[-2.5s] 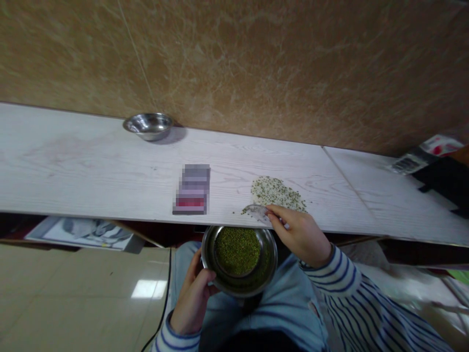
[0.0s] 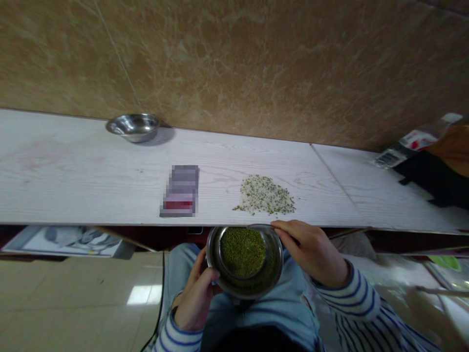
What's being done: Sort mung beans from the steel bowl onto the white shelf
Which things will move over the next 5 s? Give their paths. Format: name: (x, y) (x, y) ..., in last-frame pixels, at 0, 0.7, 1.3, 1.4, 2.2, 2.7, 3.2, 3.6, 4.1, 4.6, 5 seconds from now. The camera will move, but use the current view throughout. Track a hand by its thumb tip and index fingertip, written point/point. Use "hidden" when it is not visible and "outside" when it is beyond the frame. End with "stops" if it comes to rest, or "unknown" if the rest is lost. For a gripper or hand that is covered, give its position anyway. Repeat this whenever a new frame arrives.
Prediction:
steel bowl of mung beans: (244, 260) (239, 260) (247, 261) (245, 261) (245, 260) (246, 260) (240, 259) (250, 262) (254, 262) (260, 263) (264, 264)
clear plastic scraper: (262, 228) (249, 204) (265, 200) (264, 201) (261, 214) (256, 220) (242, 223) (273, 221) (267, 207) (283, 204) (297, 214)
left hand: (218, 269)/(214, 244) (214, 269)/(210, 245) (220, 270)/(217, 246) (220, 270)/(215, 246) (218, 268)/(213, 245) (220, 268)/(216, 245) (215, 268)/(212, 245) (223, 270)/(219, 245) (228, 269)/(223, 246) (235, 268)/(231, 246) (239, 270)/(234, 247)
right hand: (280, 232)/(269, 225) (258, 208)/(253, 199) (278, 203)/(271, 195) (278, 206)/(270, 198) (276, 223)/(264, 214) (273, 232)/(261, 221) (259, 232)/(246, 224) (294, 231)/(282, 222) (282, 209)/(273, 204) (298, 210)/(290, 203) (311, 221)/(302, 215)

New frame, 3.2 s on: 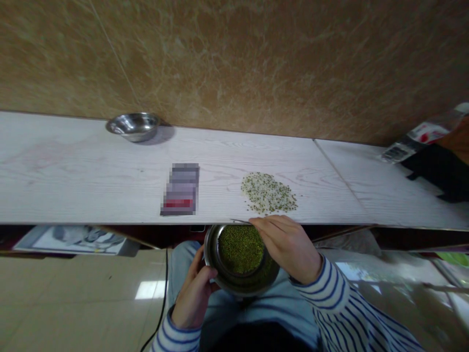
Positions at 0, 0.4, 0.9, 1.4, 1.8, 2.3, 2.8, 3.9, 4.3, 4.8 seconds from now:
steel bowl of mung beans: (242, 257) (252, 260) (256, 260) (262, 261) (265, 262) stops
clear plastic scraper: (243, 221) (275, 219) (268, 205) (285, 202) (298, 211) (298, 217) (298, 218) (294, 214) (294, 216) (294, 219)
left hand: (216, 267)/(213, 243) (225, 268)/(220, 243) (229, 267)/(224, 244) (237, 266)/(233, 244) (241, 268)/(235, 245) stops
right hand: (260, 230)/(247, 222) (295, 229)/(284, 220) (284, 207)/(275, 202) (300, 207)/(292, 201) (313, 219)/(304, 212) (316, 226)/(306, 219) (317, 226)/(307, 219) (312, 221)/(302, 214) (313, 222)/(303, 216) (314, 225)/(302, 219)

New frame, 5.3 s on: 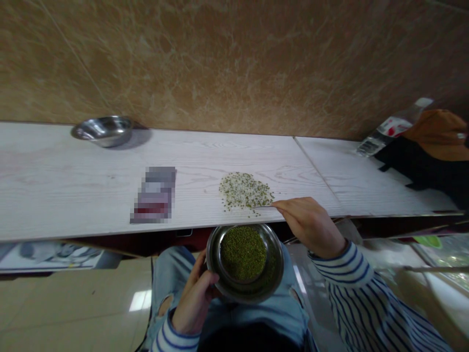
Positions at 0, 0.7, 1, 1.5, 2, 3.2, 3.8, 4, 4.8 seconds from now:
steel bowl of mung beans: (245, 262) (246, 262) (246, 262) (247, 262) (250, 260) (266, 259) (267, 253) (269, 254) (271, 264)
clear plastic scraper: (264, 206) (265, 211) (267, 216) (257, 220) (277, 225) (292, 188) (270, 179) (269, 183) (269, 195)
left hand: (217, 271)/(213, 246) (217, 271)/(214, 246) (218, 271)/(216, 246) (220, 271)/(217, 246) (223, 273)/(218, 244) (245, 272)/(237, 247) (244, 261)/(235, 236) (246, 260)/(235, 237) (247, 276)/(236, 249)
right hand: (281, 211)/(271, 206) (284, 214)/(274, 210) (285, 217)/(274, 213) (274, 224)/(265, 219) (294, 232)/(286, 222) (307, 191)/(298, 185) (281, 181)/(272, 178) (280, 185)/(272, 180) (280, 199)/(271, 193)

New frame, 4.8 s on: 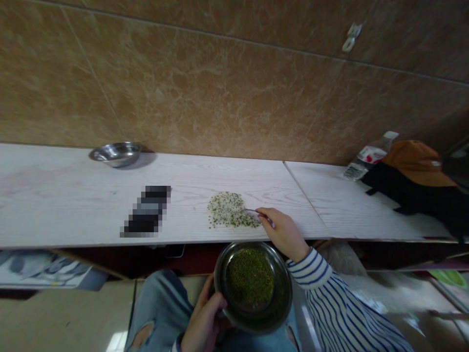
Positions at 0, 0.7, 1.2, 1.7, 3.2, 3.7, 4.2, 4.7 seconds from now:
clear plastic scraper: (251, 213) (249, 222) (247, 232) (241, 214) (259, 224) (262, 226) (261, 227) (257, 229)
left hand: (226, 298)/(220, 270) (227, 293)/(222, 266) (227, 293)/(225, 267) (225, 290)/(224, 265) (224, 289)/(221, 264) (225, 290)/(223, 264) (223, 288)/(219, 262) (221, 289)/(218, 262)
right hand: (262, 217)/(254, 211) (263, 222)/(254, 217) (261, 233)/(250, 228) (252, 214)/(244, 210) (271, 227)/(262, 222) (277, 232)/(268, 226) (276, 230)/(267, 225) (272, 231)/(263, 226)

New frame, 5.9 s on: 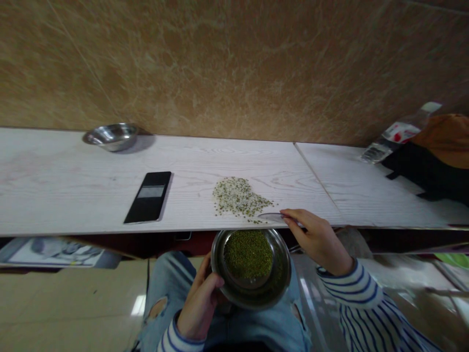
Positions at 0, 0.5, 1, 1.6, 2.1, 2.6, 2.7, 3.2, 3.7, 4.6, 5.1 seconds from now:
steel bowl of mung beans: (251, 267) (252, 268) (253, 267) (252, 267) (242, 268) (194, 305) (183, 308) (97, 242) (72, 179) (126, 161) (99, 166)
clear plastic scraper: (271, 217) (266, 219) (261, 220) (258, 223) (257, 222) (232, 205) (227, 200) (206, 191) (204, 191) (205, 195) (205, 195)
left hand: (223, 276)/(220, 248) (224, 278)/(222, 249) (224, 278)/(223, 248) (224, 276)/(222, 248) (213, 278)/(213, 250) (141, 320)/(154, 281) (121, 320)/(142, 279) (24, 267)/(43, 243) (31, 201)/(41, 195) (102, 175)/(105, 174) (75, 183)/(79, 176)
right hand: (288, 220)/(278, 213) (283, 223)/(271, 215) (277, 224)/(266, 217) (275, 227)/(263, 220) (273, 226)/(264, 218) (241, 209)/(237, 198) (233, 203)/(228, 191) (211, 190)/(208, 183) (204, 189)/(209, 188) (162, 192)/(167, 193) (165, 195)/(159, 194)

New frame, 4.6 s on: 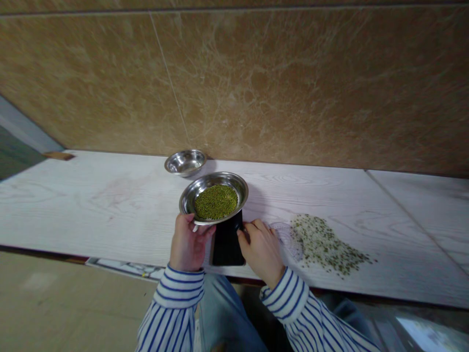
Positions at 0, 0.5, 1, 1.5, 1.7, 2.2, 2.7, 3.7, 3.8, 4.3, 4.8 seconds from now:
steel bowl of mung beans: (214, 198) (192, 203) (174, 206) (174, 205) (174, 205) (174, 205) (174, 205) (172, 239) (170, 241) (191, 251) (257, 299)
clear plastic scraper: (284, 238) (284, 238) (284, 238) (284, 238) (284, 238) (284, 238) (284, 238) (282, 231) (282, 231) (297, 229) (348, 236)
left hand: (197, 214)/(198, 211) (176, 221)/(178, 213) (160, 226)/(161, 218) (161, 225)/(161, 218) (160, 225)/(160, 218) (160, 225)/(160, 220) (160, 226)/(161, 221) (140, 268)/(150, 258) (137, 270)/(147, 262) (154, 281)/(158, 266) (213, 311)/(215, 280)
right hand: (242, 230)/(241, 229) (247, 236)/(239, 233) (250, 236)/(240, 224) (252, 236)/(242, 228) (253, 236)/(242, 229) (250, 239)/(238, 233) (252, 237)/(241, 228) (286, 237)/(287, 230) (285, 235)/(286, 228) (294, 218)/(291, 217) (352, 226)/(340, 205)

